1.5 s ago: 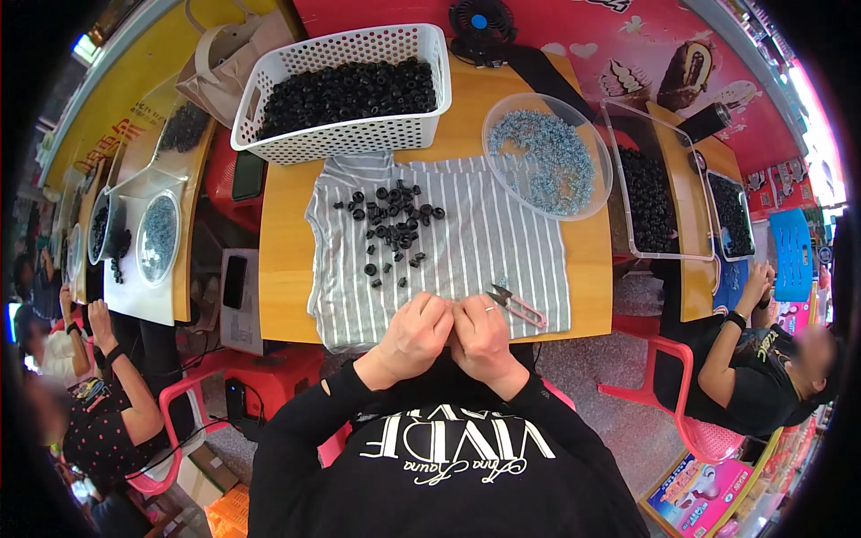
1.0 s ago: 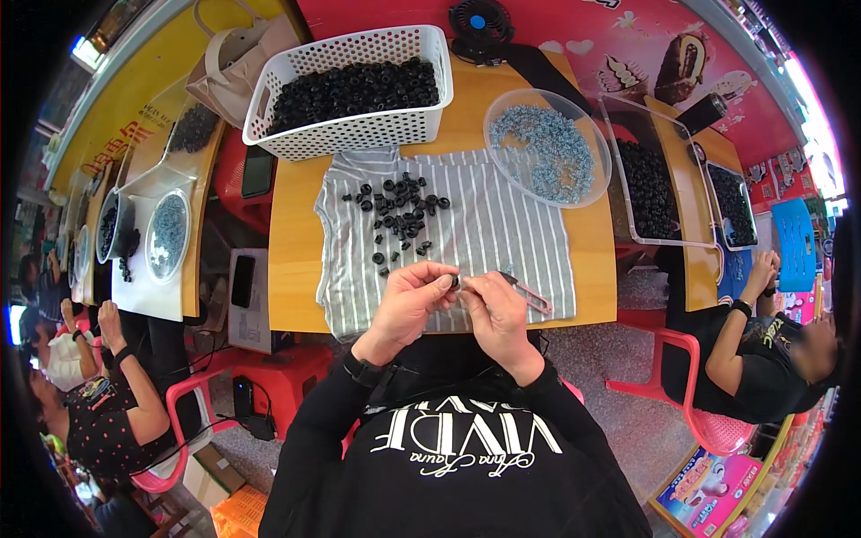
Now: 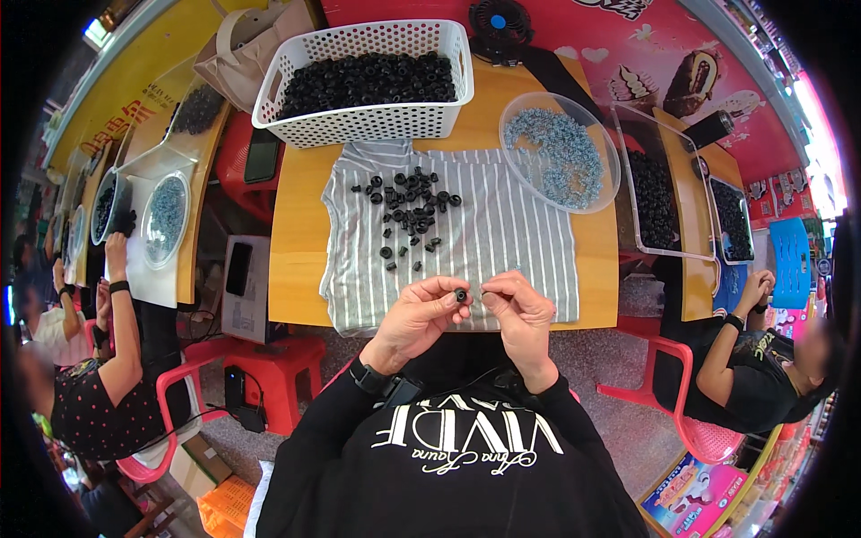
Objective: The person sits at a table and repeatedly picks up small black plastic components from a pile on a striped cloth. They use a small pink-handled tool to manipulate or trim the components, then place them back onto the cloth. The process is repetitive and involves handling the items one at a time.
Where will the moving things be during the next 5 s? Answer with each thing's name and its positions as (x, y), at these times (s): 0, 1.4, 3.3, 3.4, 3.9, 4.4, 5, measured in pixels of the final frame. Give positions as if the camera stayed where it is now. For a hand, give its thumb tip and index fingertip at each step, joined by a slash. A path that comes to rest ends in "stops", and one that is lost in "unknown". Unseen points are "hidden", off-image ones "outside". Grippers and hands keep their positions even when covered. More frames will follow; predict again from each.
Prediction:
left hand: (451, 295)/(465, 285) (455, 299)/(468, 288) (455, 295)/(468, 288) (456, 296)/(469, 289) (457, 299)/(470, 290) (460, 303)/(469, 297) (458, 305)/(468, 302)
right hand: (484, 298)/(483, 286) (475, 307)/(477, 296) (475, 309)/(479, 305) (477, 308)/(479, 304) (475, 310)/(477, 305) (472, 312)/(477, 310) (468, 319)/(474, 309)

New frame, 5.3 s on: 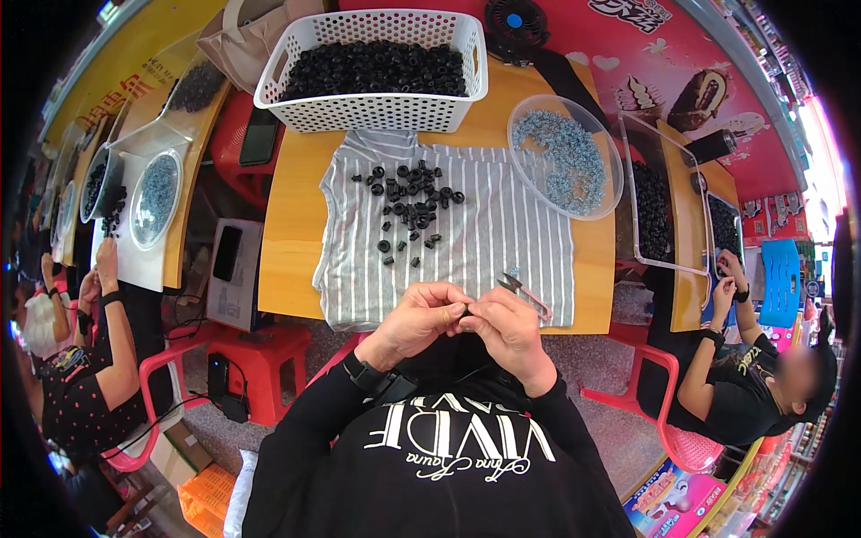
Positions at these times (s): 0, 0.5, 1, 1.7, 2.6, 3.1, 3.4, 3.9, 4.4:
black plastic ring: (465, 309) (467, 301) (456, 291) hidden hidden hidden hidden hidden hidden
black plastic ring: (383, 246) (383, 246) (383, 246) (383, 246) (383, 246) (383, 246) (383, 246) (410, 260) (436, 274)
left hand: (459, 308)/(469, 307) (454, 297)/(466, 290) (453, 297)/(459, 287) (454, 310)/(465, 293) (461, 353)/(479, 312) outside (419, 440)/(428, 466) (381, 254)/(388, 244) (435, 280)/(441, 269)
right hand: (463, 322)/(473, 312) (469, 314)/(478, 303) (469, 307)/(470, 287) (458, 316)/(459, 291) (509, 316)/(511, 300) (563, 257)/(570, 233) (448, 271)/(441, 250) (434, 294)/(431, 287) (530, 276)/(523, 266)

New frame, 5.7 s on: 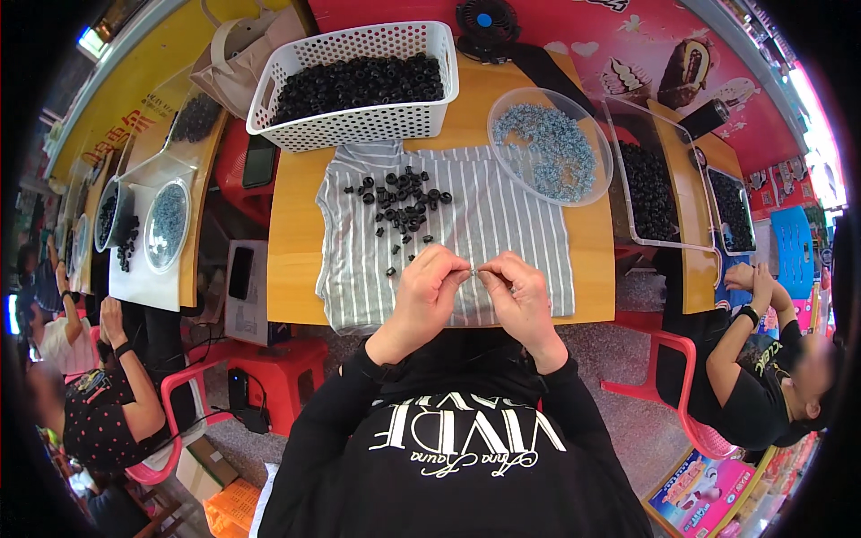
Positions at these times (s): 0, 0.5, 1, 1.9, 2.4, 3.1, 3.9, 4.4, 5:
black fabric sleeve: (542, 71) (542, 71) (542, 71) (542, 71) (551, 76) (653, 96) (677, 209) stops
left hand: (463, 271)/(464, 267) (463, 276)/(467, 270) (463, 276)/(464, 273) (460, 271)/(457, 281) (434, 272)/(436, 282) (424, 281)/(427, 290) (437, 282)/(449, 286) (444, 291)/(444, 282) (445, 288)/(445, 275)
right hand: (486, 275)/(484, 273) (481, 279)/(482, 280) (477, 288)/(485, 285) (490, 282)/(493, 281) (586, 96)/(590, 76) (700, 109)/(695, 100) (626, 248)/(628, 235) (462, 289)/(453, 283) (462, 281)/(456, 280)

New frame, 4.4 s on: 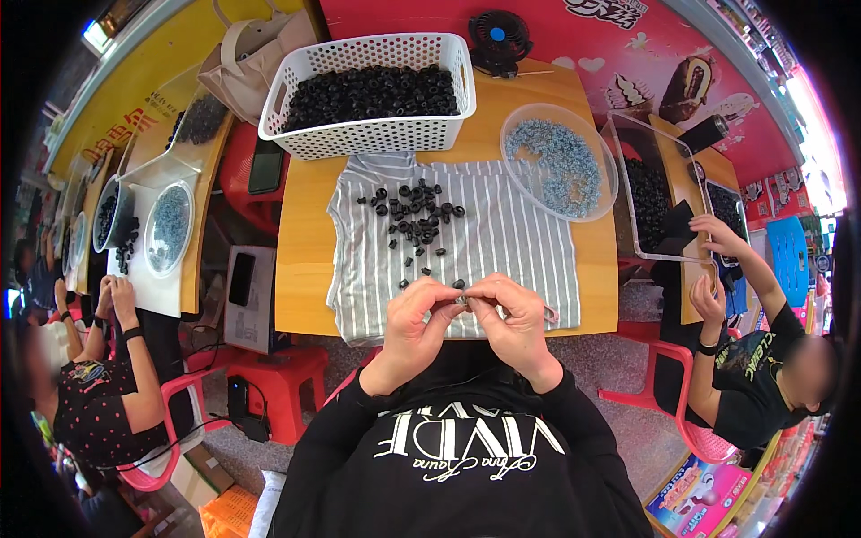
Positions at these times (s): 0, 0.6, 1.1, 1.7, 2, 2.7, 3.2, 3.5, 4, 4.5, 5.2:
tiny light blue component: (461, 300) (465, 294) (457, 297) hidden hidden hidden hidden (447, 288) (450, 291) hidden hidden
left hand: (457, 304)/(458, 296) (458, 301)/(459, 289) (455, 289)/(449, 292) (443, 280)/(446, 275) (431, 280)/(435, 265) (413, 277)/(413, 265) (432, 288)/(436, 280) (434, 291)/(438, 282) (438, 292)/(435, 290) (425, 271)/(423, 263) (449, 284)/(453, 270)
right hand: (474, 302)/(467, 296) (474, 294)/(468, 293) (467, 300)/(462, 296) (490, 272)/(484, 261) (483, 283)/(479, 272) (469, 273)/(469, 270) (475, 279)/(475, 273) (456, 293)/(455, 288) (461, 295)/(459, 292) (486, 307)/(484, 302) (488, 302)/(487, 295)

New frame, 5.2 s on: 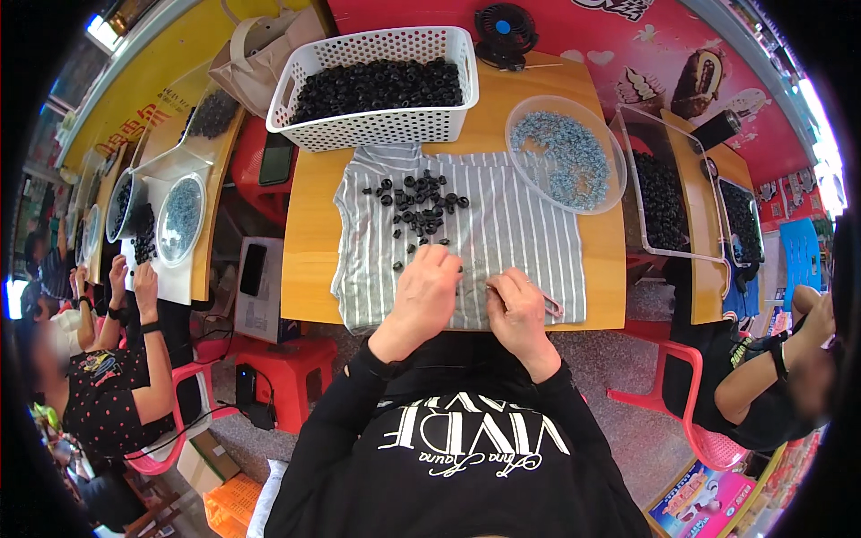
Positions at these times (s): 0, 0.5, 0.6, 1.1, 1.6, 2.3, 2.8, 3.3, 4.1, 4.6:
black plastic ring: (452, 283) (443, 288) (442, 288) (445, 291) (435, 286) (425, 287) (422, 299) (443, 292) (448, 297) (449, 302)
left hand: (454, 275)/(458, 261) (428, 286)/(441, 273) (430, 287)/(442, 273) (435, 290)/(449, 277) (426, 286)/(437, 278) (417, 290)/(426, 277) (414, 302)/(426, 288) (431, 292)/(443, 281) (439, 300)/(446, 286) (441, 304)/(446, 296)
right hand: (493, 294)/(492, 287) (466, 294)/(466, 289) (466, 294)/(465, 290) (456, 305)/(450, 292) (500, 276)/(498, 261) (468, 300)/(462, 287) (461, 307)/(454, 295) (469, 299)/(465, 291) (459, 303)/(458, 297) (463, 313)/(458, 306)

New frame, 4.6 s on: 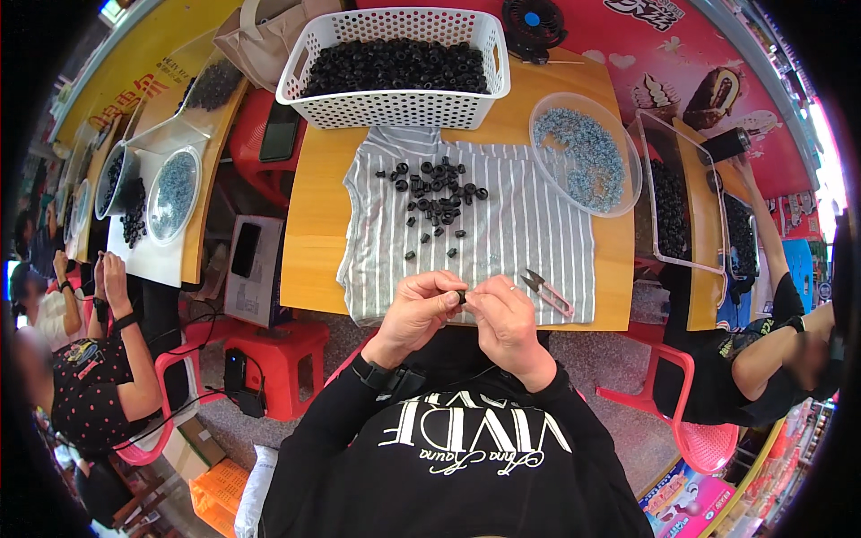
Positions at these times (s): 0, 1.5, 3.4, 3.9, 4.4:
left hand: (453, 298)/(458, 290) (454, 301)/(459, 298) (462, 304)/(473, 288) (461, 310)/(476, 285) (458, 298)/(467, 282)

